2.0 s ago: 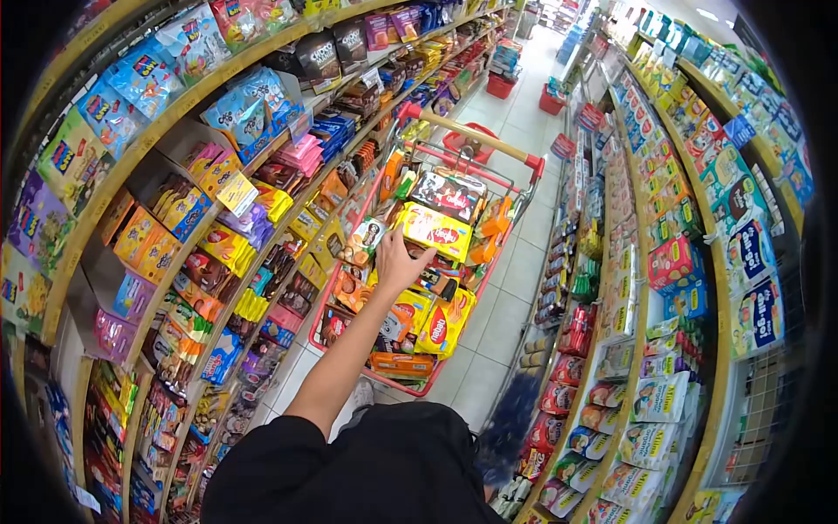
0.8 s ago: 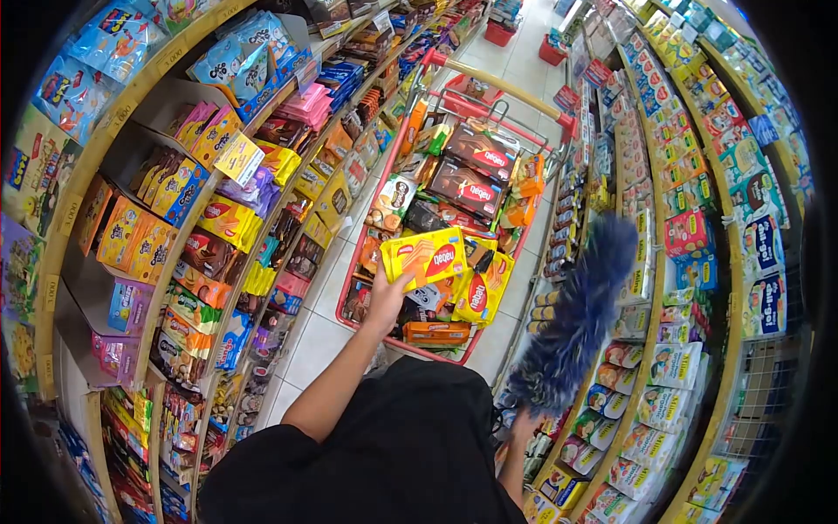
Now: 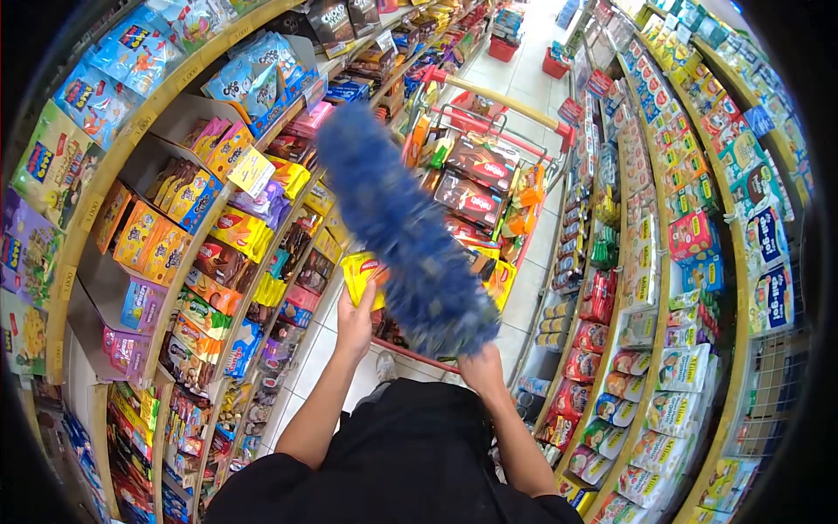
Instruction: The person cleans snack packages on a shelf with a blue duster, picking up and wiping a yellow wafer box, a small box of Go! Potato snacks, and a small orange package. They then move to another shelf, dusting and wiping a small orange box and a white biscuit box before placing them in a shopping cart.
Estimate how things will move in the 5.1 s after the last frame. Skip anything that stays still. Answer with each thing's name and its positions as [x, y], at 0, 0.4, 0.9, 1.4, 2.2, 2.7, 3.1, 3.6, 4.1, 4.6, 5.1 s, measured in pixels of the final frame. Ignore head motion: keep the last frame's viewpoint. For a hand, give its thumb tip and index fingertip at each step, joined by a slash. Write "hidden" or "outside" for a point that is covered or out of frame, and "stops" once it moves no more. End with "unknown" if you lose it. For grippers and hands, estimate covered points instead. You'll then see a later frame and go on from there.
blue fluffy duster: [399, 233] [489, 225] [467, 249] [460, 279] [519, 271] [540, 279] [544, 283] [549, 277] [541, 291] [494, 294] [496, 294]
yellow Nabati wafer pack: [365, 276] [435, 279] [457, 317] [455, 358] [471, 393] [526, 362] [533, 363] [560, 361] [531, 355] [513, 373] [492, 361]
left hand: [369, 283]/[370, 270] [397, 282]/[408, 263] [469, 280]/[484, 265] [454, 312]/[476, 294] [441, 367]/[486, 341] [539, 386]/[518, 330] [543, 386]/[524, 332] [557, 382]/[551, 326] [534, 367]/[528, 330] [503, 348]/[520, 333] [487, 361]/[487, 343]
right hand: [462, 345]/[464, 345] [515, 347]/[512, 342] [525, 368]/[527, 365] [527, 379]/[529, 373] [563, 366]/[561, 361] [575, 379]/[574, 377] [573, 383]/[570, 376] [581, 383]/[580, 380] [576, 386]/[579, 383] [564, 383]/[564, 376] [549, 380]/[552, 380]

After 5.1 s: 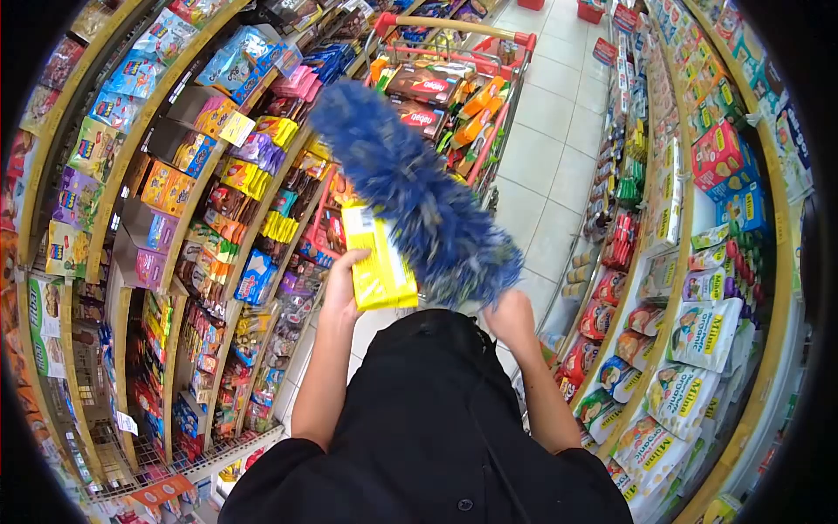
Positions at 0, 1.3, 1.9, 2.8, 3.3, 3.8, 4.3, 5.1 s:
blue fluffy duster: [412, 196] [428, 175] [418, 177] [378, 214] [361, 193] [356, 233] [366, 228] [325, 223]
yellow Nabati wafer pack: [378, 257] [381, 212] [423, 219] [355, 260] [299, 316] [278, 312] [246, 310] [224, 245]
left hand: [365, 252]/[378, 239] [376, 222]/[380, 209] [437, 243]/[426, 211] [327, 242]/[349, 224] [259, 305]/[296, 278] [254, 309]/[273, 296] [228, 304]/[244, 296] [217, 262]/[226, 252]
right hand: [488, 306]/[497, 308] [488, 299]/[492, 295] [483, 291]/[491, 312] [459, 297]/[463, 290] [420, 257]/[426, 237] [417, 279]/[421, 257] [401, 279]/[412, 267] [221, 227]/[226, 228]

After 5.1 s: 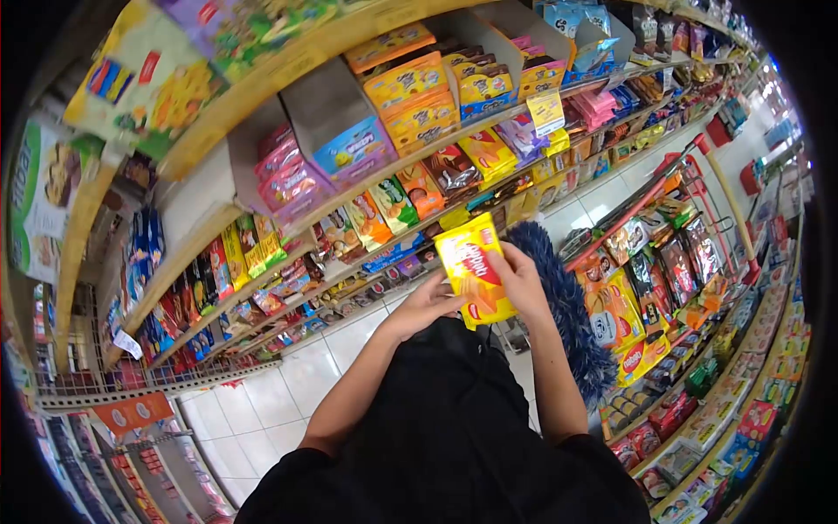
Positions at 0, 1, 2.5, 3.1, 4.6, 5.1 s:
blue fluffy duster: [566, 314] [566, 314] [573, 310] [626, 415] [577, 320] [521, 346]
yellow Nabati wafer pack: [477, 271] [491, 153] [483, 144] stops
yellow Nabati wafer pack: [643, 358] [643, 358] [643, 358] [643, 358] [534, 366] [445, 359]
left hand: [461, 295]/[463, 273] [416, 246]/[421, 243] [479, 356]/[483, 350] [633, 405]/[639, 373] [575, 381]/[595, 381] [480, 355]/[501, 347]
right hand: [494, 251]/[488, 247] [500, 154]/[519, 155] [584, 425]/[587, 428] [572, 470]/[580, 465] [583, 466]/[589, 455] [569, 456]/[574, 447]

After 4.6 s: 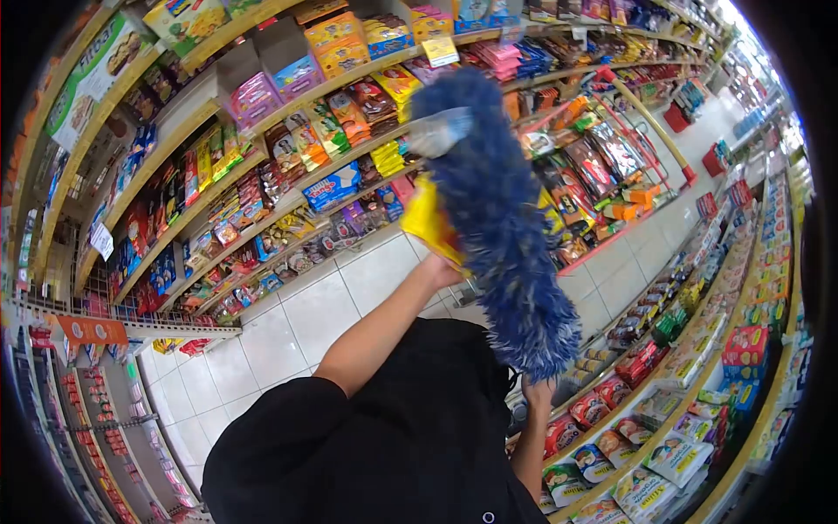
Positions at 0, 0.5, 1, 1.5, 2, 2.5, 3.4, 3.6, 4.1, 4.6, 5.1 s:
blue fluffy duster: [495, 223] [431, 243] [363, 247] [351, 264] [366, 293] [396, 299] [431, 277] [497, 280] [528, 315] [508, 313] [478, 297]
yellow Nabati wafer pack: [432, 223] [355, 233] [271, 242] [290, 191] [362, 244] [381, 334] [379, 327] [365, 319] [362, 322] [352, 324] [308, 335]
left hand: [467, 220]/[490, 222] [380, 211]/[399, 206] [270, 227]/[285, 220] [288, 206]/[308, 203] [342, 260]/[364, 263] [390, 290]/[407, 304] [349, 285]/[392, 305] [325, 281]/[378, 287] [320, 280]/[380, 287] [321, 289]/[370, 299] [298, 302]/[322, 316]
right hand: [525, 374]/[531, 362] [499, 347]/[503, 335] [452, 305]/[453, 298] [422, 342]/[426, 332] [410, 377]/[413, 367] [431, 393]/[434, 383] [461, 388]/[467, 379] [487, 392]/[495, 387] [496, 412]/[502, 409] [485, 408]/[494, 405] [476, 397]/[484, 393]

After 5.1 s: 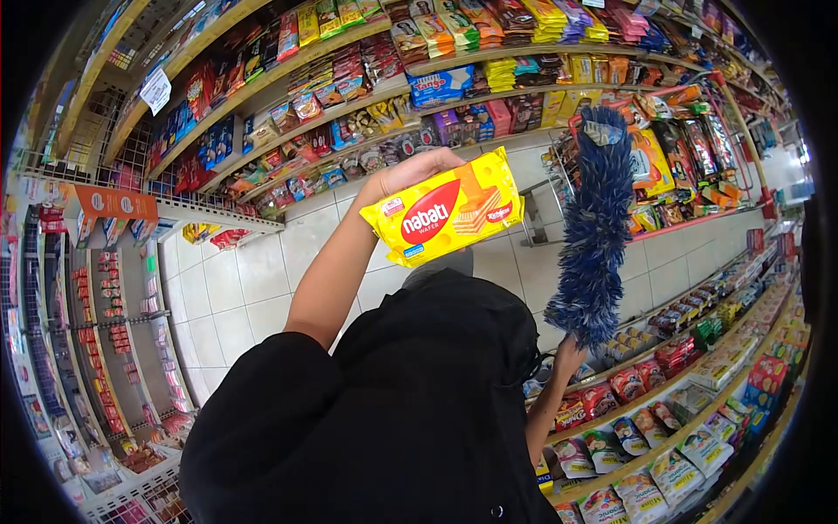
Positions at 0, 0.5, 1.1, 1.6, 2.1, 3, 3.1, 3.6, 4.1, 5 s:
blue fluffy duster: [594, 227] [599, 235] [607, 214] [556, 146] [664, 183] [525, 169] [477, 179] [438, 197] [436, 201] [483, 199]
yellow Nabati wafer pack: [444, 210] [476, 206] [517, 173] [527, 187] [608, 150] [479, 176] [459, 187] [456, 177] [460, 187] [461, 212]
left hand: [458, 160]/[481, 185] [484, 161]/[506, 185] [512, 146]/[531, 160] [532, 149]/[540, 161] [616, 122]/[625, 145] [468, 158]/[483, 167] [457, 163]/[472, 169] [440, 177]/[450, 180] [442, 189]/[451, 190] [475, 207]/[474, 212]
right hand: [571, 332]/[575, 331] [573, 340]/[576, 339] [595, 339]/[602, 336] [595, 268]/[598, 259] [624, 290]/[629, 295] [537, 276]/[542, 267] [515, 270]/[518, 259] [478, 258]/[478, 252] [475, 268]/[475, 260] [503, 263]/[502, 259]

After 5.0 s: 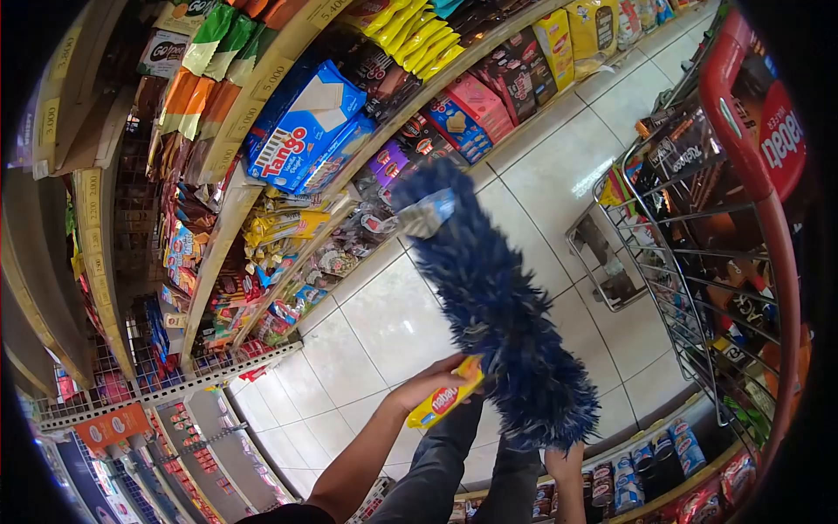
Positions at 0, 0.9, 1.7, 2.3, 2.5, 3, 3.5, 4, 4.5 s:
blue fluffy duster: [500, 304] [546, 366] [516, 483] hidden hidden hidden hidden hidden hidden
yellow Nabati wafer pack: [445, 392] outside [109, 514] hidden hidden hidden hidden hidden hidden
left hand: [465, 382]/[480, 363] outside/[467, 473] unknown
right hand: [551, 436]/[550, 423] outside/[606, 511] unknown

